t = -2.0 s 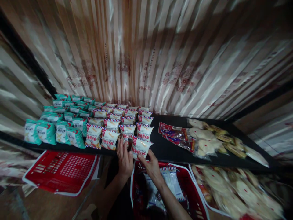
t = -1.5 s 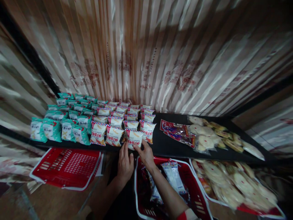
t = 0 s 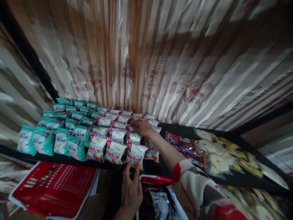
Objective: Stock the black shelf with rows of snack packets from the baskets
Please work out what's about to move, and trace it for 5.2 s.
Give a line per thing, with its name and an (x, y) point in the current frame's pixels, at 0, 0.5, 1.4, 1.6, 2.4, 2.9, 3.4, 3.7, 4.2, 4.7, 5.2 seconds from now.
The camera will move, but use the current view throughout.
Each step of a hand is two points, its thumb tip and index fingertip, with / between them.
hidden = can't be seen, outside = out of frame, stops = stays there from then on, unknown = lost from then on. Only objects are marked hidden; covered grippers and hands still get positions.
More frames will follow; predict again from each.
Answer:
white and red snack packet with striped edges: hidden hidden hidden hidden outside outside outside outside outside outside (176, 201)
white and red snack packet with striped edges: (152, 152) (152, 152) (152, 152) (152, 152) (151, 146) (148, 144) (146, 139) stops
left hand: (134, 177)/(138, 163) (134, 174)/(137, 160) (133, 173)/(136, 158) (134, 172)/(136, 157) (135, 174)/(138, 160) (137, 174)/(138, 160) (137, 177)/(137, 162) (154, 217)/(159, 207) outside/(160, 214) outside/(171, 211) (160, 200)/(155, 184)
right hand: (136, 127)/(132, 124) (135, 123)/(133, 123) (136, 127)/(134, 129) (136, 127)/(134, 128) (159, 153)/(160, 146) (154, 152)/(154, 144) (164, 160)/(163, 153) outside/(176, 212) outside/(178, 219) outside/(175, 205) (176, 214)/(169, 195)

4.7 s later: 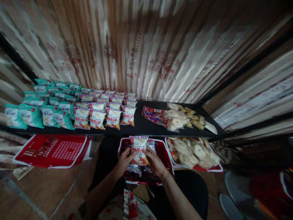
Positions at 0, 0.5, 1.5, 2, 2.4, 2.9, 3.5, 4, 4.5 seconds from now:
white and red snack packet with striped edges: (139, 150) (136, 139) (131, 121) (131, 119) (131, 119) (131, 120) (132, 120) (131, 120) (129, 119)
left hand: (136, 152)/(137, 149) (130, 144)/(129, 137) (126, 137)/(126, 127) (126, 136)/(125, 125) (131, 130)/(123, 120) (131, 126)/(123, 117) (132, 126)/(124, 116) (131, 128)/(123, 117) (118, 143)/(120, 131)
right hand: (144, 151)/(139, 145) (137, 146)/(136, 140) (129, 127)/(132, 121) (130, 124)/(132, 119) (132, 123)/(133, 118) unknown

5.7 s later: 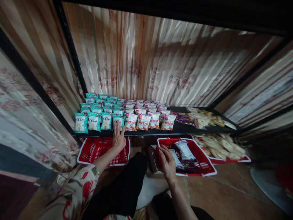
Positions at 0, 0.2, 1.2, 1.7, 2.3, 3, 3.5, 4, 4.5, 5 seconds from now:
left hand: (122, 137)/(125, 126) (120, 140)/(124, 128) (117, 141)/(122, 131) (109, 148)/(113, 136) (97, 146)/(99, 136) (104, 126)/(106, 118) (100, 123)/(97, 115) (98, 121)/(98, 115) (98, 120)/(98, 115) (99, 120)/(96, 113)
right hand: (160, 151)/(158, 149) (164, 161)/(161, 157) (179, 156)/(175, 154) (146, 148)/(144, 149) (120, 134)/(117, 132) (108, 108)/(105, 109) (96, 106)/(94, 106) (93, 102)/(91, 103) (98, 103)/(99, 103) (100, 97)/(100, 98)

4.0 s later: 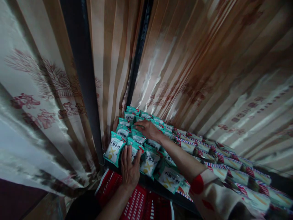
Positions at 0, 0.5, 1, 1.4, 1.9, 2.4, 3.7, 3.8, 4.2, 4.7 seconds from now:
left hand: (136, 159)/(140, 151) (136, 158)/(140, 151) (139, 159)/(141, 151) (138, 159)/(144, 153) (137, 159)/(143, 152) (137, 159)/(143, 152) (152, 172)/(155, 163) (151, 171)/(154, 163) (153, 172)/(157, 164) (154, 173)/(159, 166)
right hand: (136, 127)/(133, 126) (140, 127)/(140, 127) (145, 120)/(143, 120) (145, 120)/(144, 121) (148, 115)/(147, 115) (146, 116)/(144, 112) (155, 140)/(153, 139) (156, 139)/(153, 138) (161, 133)/(158, 129) (159, 130)/(156, 129)

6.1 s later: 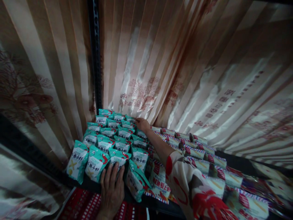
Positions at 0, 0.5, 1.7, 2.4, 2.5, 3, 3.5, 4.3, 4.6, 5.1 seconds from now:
left hand: (122, 178)/(124, 168) (123, 189)/(128, 180) (149, 156)/(152, 154) (146, 147)/(146, 145) (144, 143)/(145, 143) (137, 135)/(138, 139) (137, 134)/(137, 138) (135, 134)/(137, 138) (136, 134)/(136, 138) (151, 144)/(154, 143)
right hand: (137, 121)/(135, 120) (157, 152)/(151, 146) (153, 216)/(149, 197) (160, 197)/(154, 181) (165, 174)/(158, 163) (150, 145)/(147, 145) (149, 132)/(148, 131) (149, 125)/(148, 125) (146, 125)/(145, 126) (168, 125)/(163, 124)

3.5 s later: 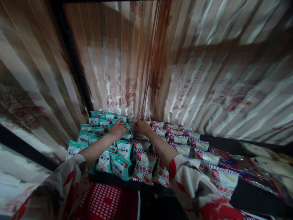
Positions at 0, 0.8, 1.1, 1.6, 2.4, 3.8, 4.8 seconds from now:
left hand: (124, 130)/(125, 133) (122, 129)/(124, 133) (123, 130)/(124, 133) (129, 136)/(133, 135) (129, 182)/(131, 168) (139, 177)/(140, 169) (139, 178)/(141, 170)
right hand: (135, 126)/(135, 126) (136, 120)/(137, 120) (133, 121)/(134, 122) (146, 117)/(144, 117) (146, 187)/(143, 171) (145, 134)/(144, 132) (147, 127)/(145, 127)

